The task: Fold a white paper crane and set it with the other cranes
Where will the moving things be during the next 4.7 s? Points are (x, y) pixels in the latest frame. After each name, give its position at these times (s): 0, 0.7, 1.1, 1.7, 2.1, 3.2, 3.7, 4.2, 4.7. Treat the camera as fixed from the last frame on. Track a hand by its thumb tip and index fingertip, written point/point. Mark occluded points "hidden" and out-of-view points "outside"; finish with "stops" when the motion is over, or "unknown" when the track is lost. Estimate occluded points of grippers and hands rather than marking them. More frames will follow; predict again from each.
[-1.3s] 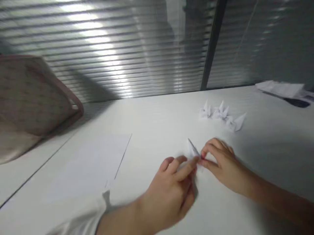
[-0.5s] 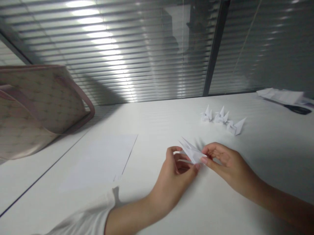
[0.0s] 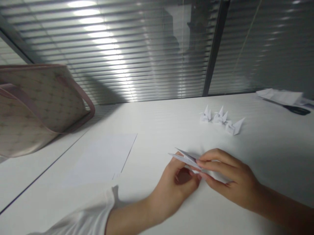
partly folded white paper crane: (189, 161) (195, 165) (202, 158) (202, 156) (198, 159) (201, 173) (202, 178) (200, 176) (199, 176)
left hand: (200, 177)/(202, 174) (203, 181)/(198, 177) (200, 172)/(194, 168) (200, 168)/(200, 168) (201, 167)/(193, 163) (198, 174)/(196, 169) (194, 164)/(195, 173) (201, 183)/(198, 174) (185, 170)/(188, 174)
right hand: (203, 172)/(199, 169) (201, 166)/(202, 166) (202, 167)/(199, 164) (199, 164)/(199, 166) (197, 164)/(198, 164) (210, 174)/(207, 182) (217, 180)/(208, 188) (215, 185)/(206, 188) (212, 180)/(204, 184)

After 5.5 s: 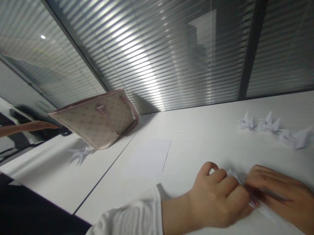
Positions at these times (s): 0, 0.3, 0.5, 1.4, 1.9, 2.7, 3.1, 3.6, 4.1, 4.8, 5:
partly folded white paper crane: (249, 195) (230, 176) (237, 177) (235, 171) (237, 167) (242, 168) (246, 174) (244, 175) (246, 190) (251, 188) (245, 192)
left hand: (255, 205)/(240, 200) (216, 156)/(220, 176) (217, 154)/(221, 175) (218, 151)/(225, 160) (253, 186)/(238, 170) (249, 182)/(237, 169) (248, 177)/(239, 172) (245, 185)/(232, 171) (243, 180)/(239, 177) (256, 196)/(243, 173) (249, 185)/(237, 162)
right hand: (252, 188)/(256, 202) (249, 181)/(252, 192) (249, 176)/(250, 188) (242, 182)/(241, 167) (248, 173)/(247, 169) (252, 182)/(246, 167) (259, 184)/(247, 185) (250, 184)/(245, 172) (268, 194)/(251, 188) (262, 182)/(255, 182) (265, 194)/(251, 190)

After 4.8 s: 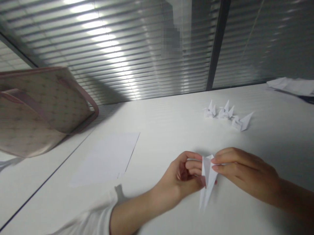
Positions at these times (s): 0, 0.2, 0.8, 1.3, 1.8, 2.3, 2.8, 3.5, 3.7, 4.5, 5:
partly folded white paper crane: (209, 176) (203, 181) (202, 178) (198, 185) (207, 187) (200, 185) (195, 160) (200, 161) (201, 163) (201, 157) (204, 156)
left hand: (211, 184)/(203, 163) (206, 175)/(198, 153) (202, 162)/(200, 154) (202, 165)/(200, 156) (205, 178)/(209, 159) (202, 172)/(201, 160) (214, 177)/(200, 163) (206, 165)/(193, 170) (210, 170)/(195, 167) (196, 156)/(198, 170) (202, 165)/(205, 188)
right hand: (217, 167)/(212, 170) (218, 177)/(208, 178) (202, 163)/(204, 152) (214, 181)/(209, 178) (210, 174)/(207, 171) (216, 175)/(214, 180) (204, 172)/(210, 176) (208, 166)/(208, 158) (211, 163)/(207, 162) (204, 162)/(213, 174) (204, 157)/(213, 155)

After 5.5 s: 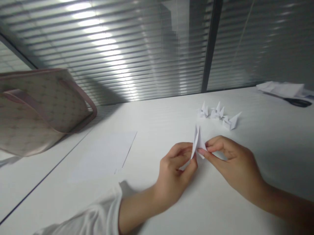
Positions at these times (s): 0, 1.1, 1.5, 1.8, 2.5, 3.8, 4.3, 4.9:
partly folded white paper crane: (199, 144) (203, 151) (201, 157) (199, 159) (198, 159) (194, 168) (198, 166) (200, 169)
left hand: (195, 158)/(206, 159) (195, 164)/(200, 159) (202, 167)/(199, 161) (202, 163)/(192, 156) (201, 163)/(189, 154) (206, 185)/(197, 169) (198, 158)/(200, 170) (201, 163)/(207, 167)
right hand: (202, 151)/(209, 154) (200, 155)/(198, 156) (202, 159)/(198, 163) (204, 151)/(204, 156) (210, 141)/(210, 149) (212, 165)/(206, 169) (206, 170)/(206, 173) (208, 170)/(204, 174)

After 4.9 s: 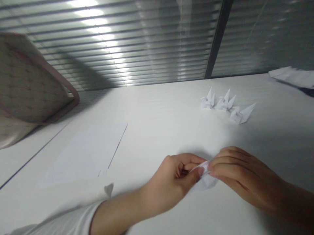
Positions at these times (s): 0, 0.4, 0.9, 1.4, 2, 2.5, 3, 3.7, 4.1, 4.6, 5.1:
partly folded white paper crane: (206, 175) (207, 167) (195, 160) (188, 155) (188, 155) (193, 168) (190, 170) (187, 165) (187, 171) (188, 173) (186, 169)
left hand: (209, 169)/(215, 172) (210, 168)/(209, 167) (191, 155)/(181, 150) (182, 146)/(174, 143) (182, 146)/(176, 142) (195, 166)/(184, 174) (183, 177)/(192, 163) (179, 215)/(191, 181) (174, 213)/(187, 196) (174, 209)/(183, 204) (180, 209)/(191, 188)
right hand: (216, 176)/(212, 182) (209, 159)/(213, 165) (207, 162)/(207, 165) (209, 162)/(208, 167) (210, 162)/(218, 175) (211, 145)/(210, 149) (201, 180)/(194, 176) (203, 180)/(194, 186) (195, 170)/(193, 178) (193, 170)/(195, 173) (192, 168)/(196, 174)

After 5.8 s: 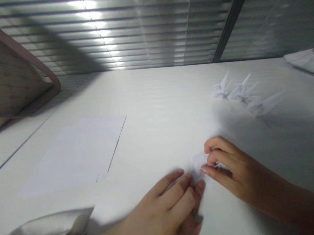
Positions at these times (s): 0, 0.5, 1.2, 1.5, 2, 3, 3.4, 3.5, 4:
partly folded white paper crane: (201, 167) (200, 166) (204, 165) (203, 165) (203, 165) (205, 159) stops
left hand: (199, 218)/(207, 188) (198, 216)/(204, 191) (195, 211)/(201, 189) (197, 215)/(203, 190) (194, 208)/(202, 187) unknown
right hand: (208, 164)/(213, 172) (207, 164)/(211, 169) (214, 156)/(218, 158) (210, 165)/(215, 166) (208, 160)/(217, 164) (213, 193)/(194, 172) (217, 193)/(194, 173) stops

